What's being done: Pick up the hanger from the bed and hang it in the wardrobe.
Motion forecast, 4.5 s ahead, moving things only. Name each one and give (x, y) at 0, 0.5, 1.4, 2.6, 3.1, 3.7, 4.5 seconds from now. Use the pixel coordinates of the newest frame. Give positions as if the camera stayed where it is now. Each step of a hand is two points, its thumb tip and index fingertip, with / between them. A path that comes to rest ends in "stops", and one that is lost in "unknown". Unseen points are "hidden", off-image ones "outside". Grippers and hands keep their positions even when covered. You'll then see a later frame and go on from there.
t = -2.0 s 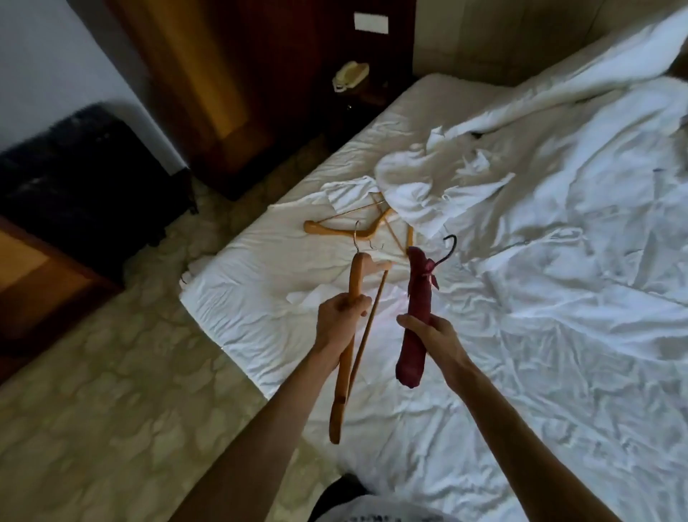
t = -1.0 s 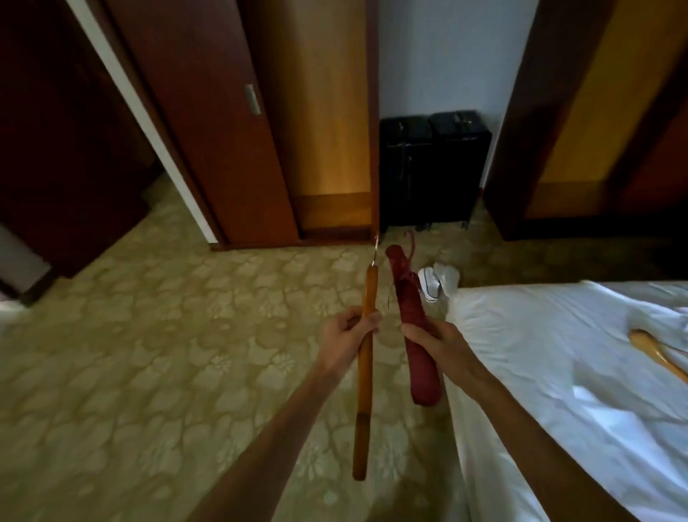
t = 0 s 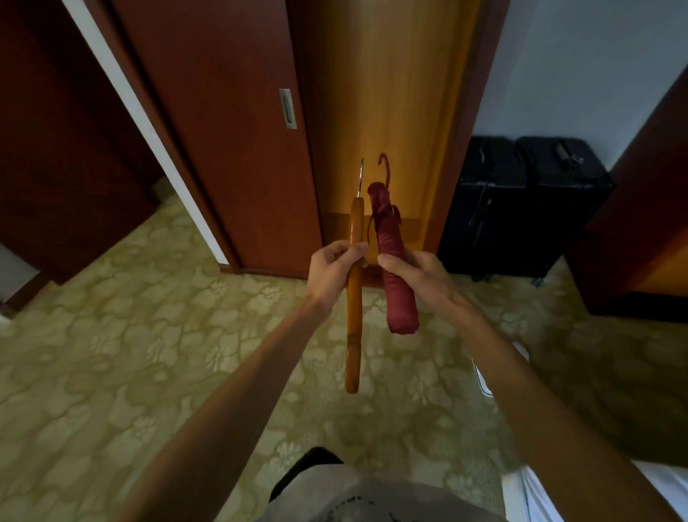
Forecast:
reddish-brown wooden hanger: (355, 280) (337, 157) outside outside outside hidden hidden
red padded hanger: (392, 254) (358, 142) outside outside hidden hidden hidden
left hand: (366, 245)/(367, 258) (344, 130)/(343, 144) outside outside outside (354, 180)/(353, 179) (354, 290)/(350, 291)
right hand: (377, 256)/(376, 262) (348, 141)/(349, 152) outside outside outside (369, 196)/(366, 199) (293, 323)/(290, 322)

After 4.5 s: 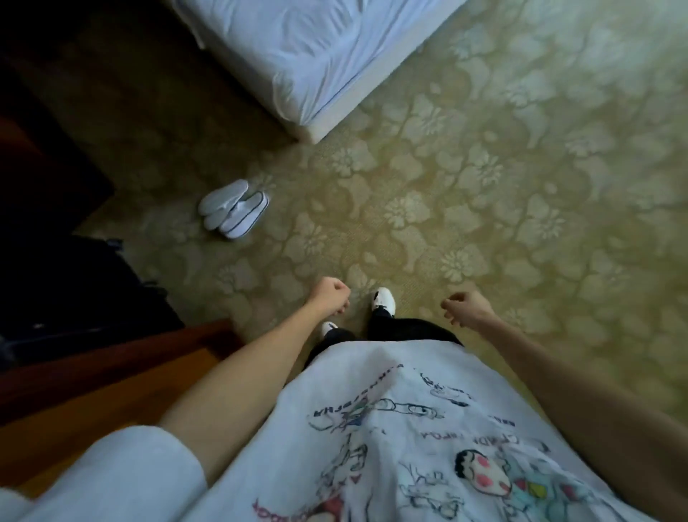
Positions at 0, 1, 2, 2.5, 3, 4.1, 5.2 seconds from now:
left hand: (343, 292)/(348, 297) (424, 41)/(427, 47) outside outside outside outside outside
right hand: (446, 303)/(445, 310) (544, 14)/(538, 24) outside outside outside outside outside

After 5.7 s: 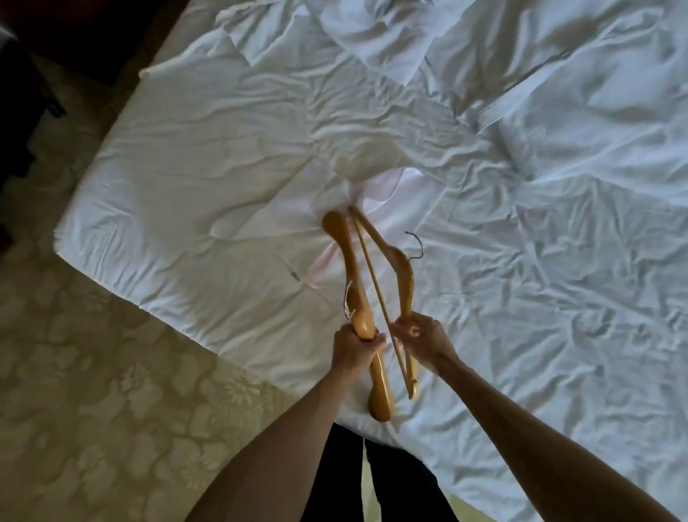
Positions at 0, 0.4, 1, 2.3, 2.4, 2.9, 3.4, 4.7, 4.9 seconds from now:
wide-shouldered wooden hanger: (360, 314) (366, 317) (171, 344) hidden hidden outside outside hidden hidden
slim light wooden hanger: (404, 291) (404, 288) (226, 334) hidden hidden outside outside hidden hidden
left hand: (388, 335)/(380, 338) (391, 332)/(383, 347) (178, 320)/(195, 345) unknown
right hand: (391, 323)/(394, 330) (389, 319)/(393, 317) (193, 311)/(216, 333) unknown

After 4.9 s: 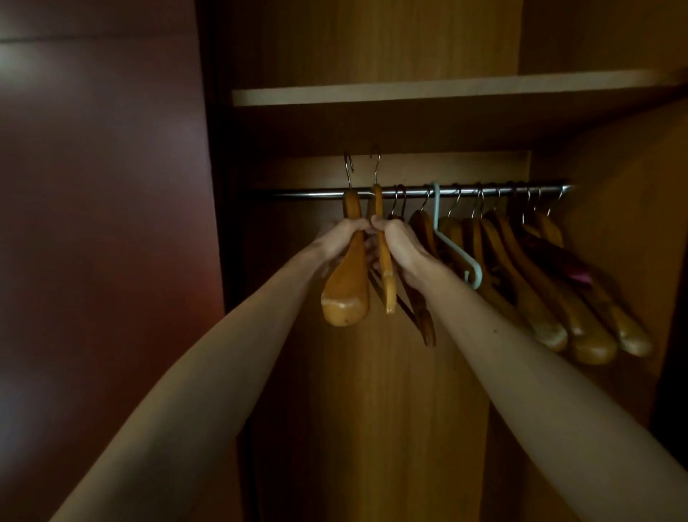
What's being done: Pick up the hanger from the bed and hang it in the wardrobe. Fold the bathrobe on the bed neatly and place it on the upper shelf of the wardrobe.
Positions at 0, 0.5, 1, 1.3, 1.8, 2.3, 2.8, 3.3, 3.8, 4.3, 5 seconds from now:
wide-shouldered wooden hanger: (350, 258) (364, 275) (369, 280) (371, 280) hidden hidden hidden hidden hidden hidden hidden
slim light wooden hanger: (384, 248) (397, 266) (385, 267) (385, 274) hidden hidden hidden hidden hidden hidden hidden
left hand: (377, 226)/(375, 244) (385, 248)/(386, 261) (369, 263)/(378, 279) (355, 365)/(363, 373) outside outside unknown
right hand: (376, 215)/(362, 240) (385, 241)/(376, 259) (385, 261)/(378, 270) (407, 361)/(394, 364) outside unknown

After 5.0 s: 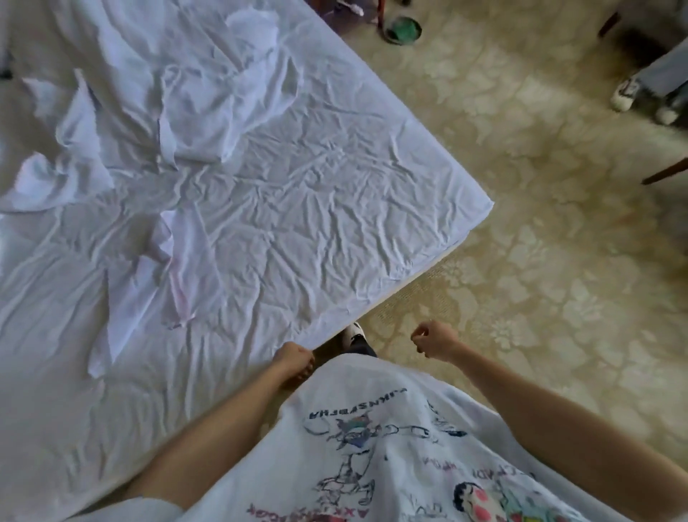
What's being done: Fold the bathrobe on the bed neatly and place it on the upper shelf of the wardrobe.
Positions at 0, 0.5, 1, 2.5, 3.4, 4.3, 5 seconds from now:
white bathrobe with blue logo: (215, 92) (215, 92) (215, 92) (199, 75) (302, 161) (286, 174) (274, 131)
left hand: (309, 356)/(312, 366) (354, 230)/(360, 237) (327, 184)/(335, 186) (174, 98)/(170, 98) (318, 173)/(324, 187) (288, 196)/(270, 192) (244, 151)/(233, 153)
right hand: (420, 339)/(416, 344) (430, 229)/(429, 234) (373, 141)/(371, 148) (231, 72)/(235, 74) (325, 160)/(341, 160) (308, 180)/(288, 180) (229, 64)/(219, 66)

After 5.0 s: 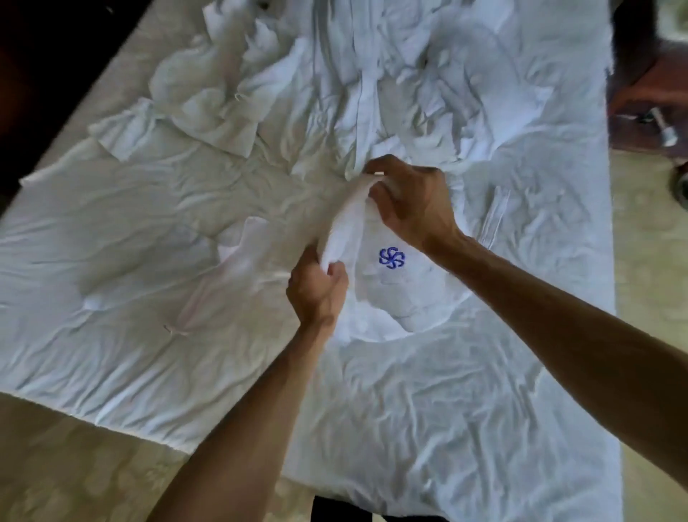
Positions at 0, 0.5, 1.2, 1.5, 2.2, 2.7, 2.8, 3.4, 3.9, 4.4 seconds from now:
white bathrobe with blue logo: (396, 258) outside (513, 335) (490, 317) (438, 282) (463, 292) (467, 295) (468, 286) (468, 290) (481, 285)

